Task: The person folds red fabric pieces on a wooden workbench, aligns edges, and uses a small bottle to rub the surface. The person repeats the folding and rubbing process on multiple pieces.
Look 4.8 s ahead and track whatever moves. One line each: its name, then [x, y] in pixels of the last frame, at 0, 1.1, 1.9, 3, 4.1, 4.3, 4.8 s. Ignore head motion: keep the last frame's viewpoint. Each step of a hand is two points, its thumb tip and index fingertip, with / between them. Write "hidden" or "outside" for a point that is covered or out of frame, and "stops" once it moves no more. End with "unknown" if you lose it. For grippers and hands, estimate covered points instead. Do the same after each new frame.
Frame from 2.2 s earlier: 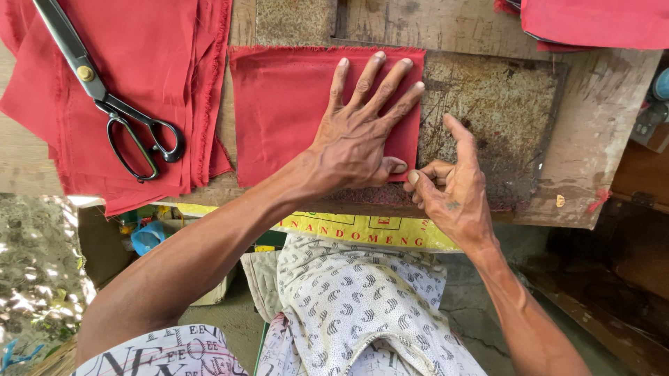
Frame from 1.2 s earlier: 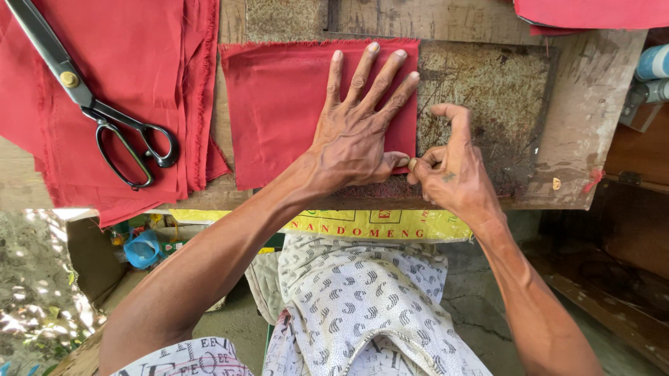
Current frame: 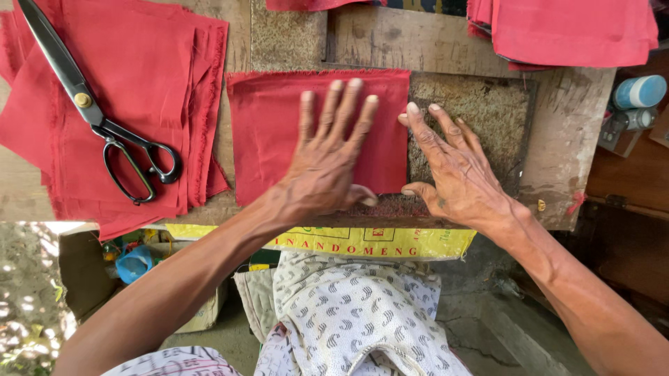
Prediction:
small glass bottle with crusted top: hidden outside [277, 121] [452, 190] [306, 193] [286, 168] [271, 130]
red fabric piece with dark backing: [319, 136] [319, 136] [319, 136] [348, 132] [363, 127] [362, 142] [367, 137]
left hand: [377, 210]/[371, 91] outside [299, 144]/[292, 94] [437, 212]/[460, 175] [321, 208]/[311, 174] [311, 180]/[293, 133] [295, 150]/[273, 111]
right hand: [405, 192]/[416, 107] [396, 189]/[400, 90] [418, 99]/[455, 49] [426, 122]/[417, 92] [320, 120]/[311, 81] [314, 125]/[305, 77] [315, 131]/[303, 78]

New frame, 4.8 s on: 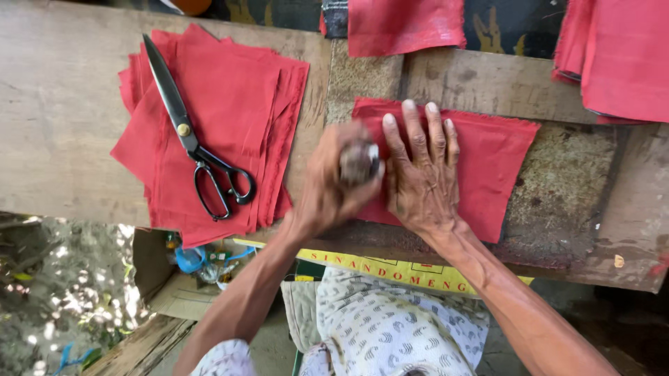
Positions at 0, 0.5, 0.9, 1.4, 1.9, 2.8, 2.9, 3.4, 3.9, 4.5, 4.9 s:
small glass bottle with crusted top: [359, 163] [351, 223] [351, 150] [393, 121] [436, 114] [387, 105] [380, 96] [482, 108] [496, 112] [528, 128] [496, 150]
red fabric piece with dark backing: [439, 169] [428, 182] [426, 183] [429, 187] [427, 185] [434, 184] [433, 186] [430, 180] [428, 179] [422, 183] [448, 185]
left hand: [372, 179]/[360, 144] [370, 222]/[358, 190] [379, 148]/[364, 111] [407, 144]/[421, 100] [425, 139]/[445, 99] [394, 129]/[403, 82] [396, 125]/[399, 76] [466, 128]/[496, 93] [478, 133]/[511, 100] [504, 146]/[547, 112] [487, 187]/[518, 68]
right hand: [392, 161]/[390, 115] [385, 175]/[386, 133] [387, 173]/[391, 133] [405, 178]/[418, 143] [404, 180]/[417, 145] [409, 182]/[419, 144] [408, 182]/[419, 145] [415, 187]/[419, 154] [415, 188]/[419, 157] [408, 193]/[411, 161] [475, 192]/[529, 163]

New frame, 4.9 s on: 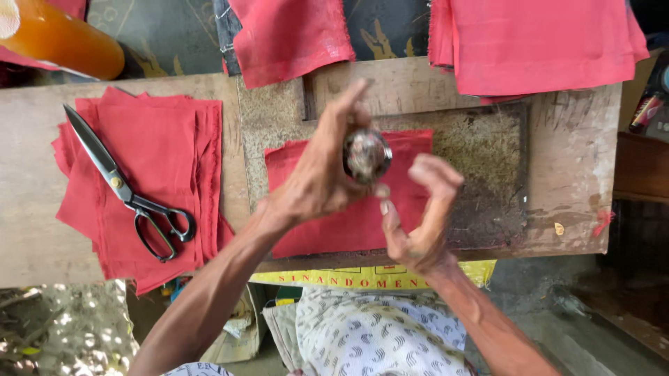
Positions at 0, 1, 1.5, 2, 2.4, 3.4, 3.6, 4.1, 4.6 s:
small glass bottle with crusted top: [366, 157] [409, 223] [446, 252] [471, 129] [428, 120] [361, 115] [357, 118] [287, 132] [276, 171]
red fabric piece with dark backing: [350, 194] [343, 199] [356, 194] [356, 185] [357, 187] [364, 181] [366, 179] [375, 177] [383, 177]
left hand: [391, 187]/[367, 76] [382, 211]/[387, 171] [382, 204]/[387, 164] [383, 215]/[401, 172] [383, 215]/[401, 172] [386, 210]/[394, 173] [383, 210]/[392, 171] [384, 213]/[400, 172] [384, 198]/[390, 177]
right hand: [382, 195]/[413, 158] [393, 243]/[426, 195] [421, 273]/[456, 227] [433, 157]/[495, 114] [401, 148]/[455, 99] [348, 148]/[377, 88] [333, 150]/[363, 87] [286, 169]/[288, 104] [274, 200]/[260, 140]

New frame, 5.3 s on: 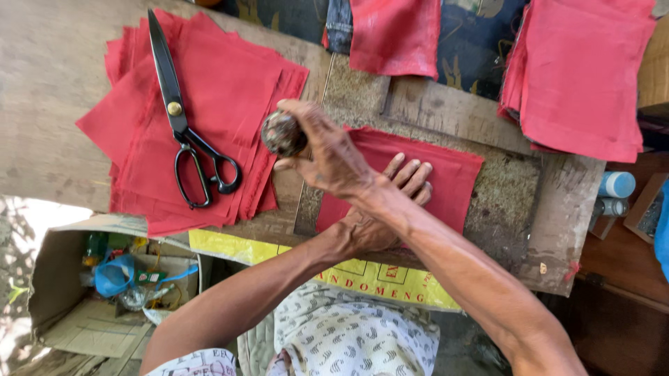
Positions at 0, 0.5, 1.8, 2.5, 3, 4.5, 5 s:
small glass bottle with crusted top: [284, 134] [270, 140] outside outside stops
red fabric piece with dark backing: [399, 190] [387, 189] [562, 102] stops
red fabric piece: [395, 34] [395, 34] [395, 34] outside outside [390, 169] [304, 335]
dark denim panel with white stitching: [339, 26] [339, 26] [339, 26] [339, 26] [419, 21] [387, 192] [396, 222]
left hand: [421, 222]/[438, 186] [388, 211]/[405, 192] outside outside [386, 12]/outside [361, 204]/[368, 189] [322, 319]/[325, 312]
right hand: [273, 173]/[282, 102] [412, 148]/[415, 107] [425, 83]/[431, 62] outside [446, 42]/[464, 12] [409, 208]/[420, 176] [445, 193]/[453, 152]

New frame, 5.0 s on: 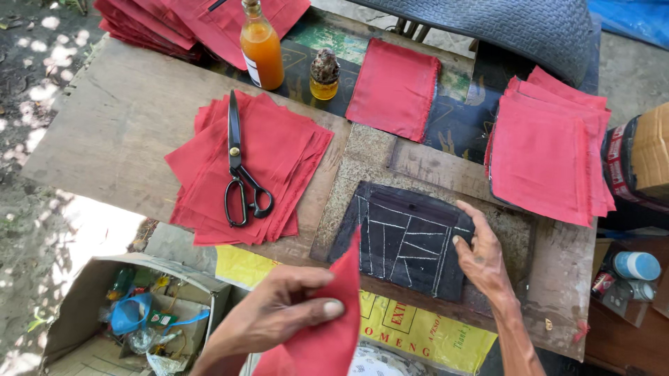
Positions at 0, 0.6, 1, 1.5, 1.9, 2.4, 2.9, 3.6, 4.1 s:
red fabric piece: [319, 329] [388, 317] [379, 287] [400, 254] [403, 258] [432, 265] [395, 291] [395, 246] [395, 238]
dark denim panel with white stitching: [402, 240] [412, 196] stops
left hand: [335, 309]/[339, 307] [384, 319]/[401, 310] [354, 284]/[370, 268] [356, 244]/[341, 246] [373, 264]/[380, 252] [414, 259]/[424, 251] [369, 236]/[376, 230] [361, 198]/[355, 185] [361, 189]/[357, 176]
right hand: [457, 243]/[460, 207] [477, 232]/[491, 205] [420, 298]/[409, 269] [438, 243]/[443, 221] [434, 259]/[449, 204] [443, 294]/[448, 258] [458, 274]/[461, 255] [459, 232]/[470, 216] [460, 223]/[474, 207]

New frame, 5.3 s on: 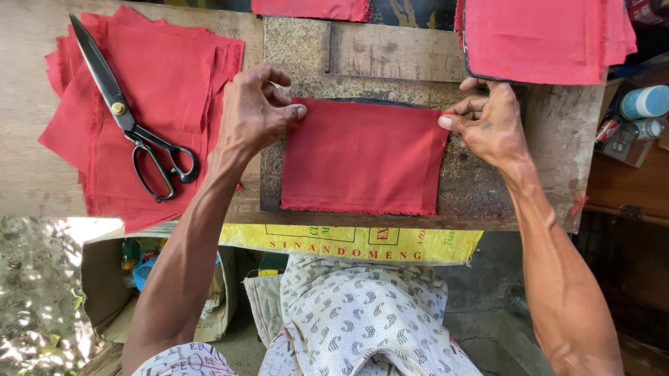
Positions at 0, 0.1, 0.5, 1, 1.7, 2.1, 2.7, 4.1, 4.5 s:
left hand: [301, 110]/[287, 84] [302, 110]/[288, 82] [300, 111]/[282, 82] [300, 112]/[282, 86] [300, 110]/[285, 96] [299, 109]/[284, 91] [307, 134]/[313, 118] [358, 162]/[371, 127] [358, 159]/[372, 116]
right hand: [443, 121]/[463, 89] [442, 118]/[467, 88] [443, 118]/[470, 103] [444, 118]/[466, 107] [445, 120]/[463, 110] [445, 124]/[468, 111] [442, 137]/[436, 119] [412, 155]/[386, 109] [415, 159]/[395, 110]

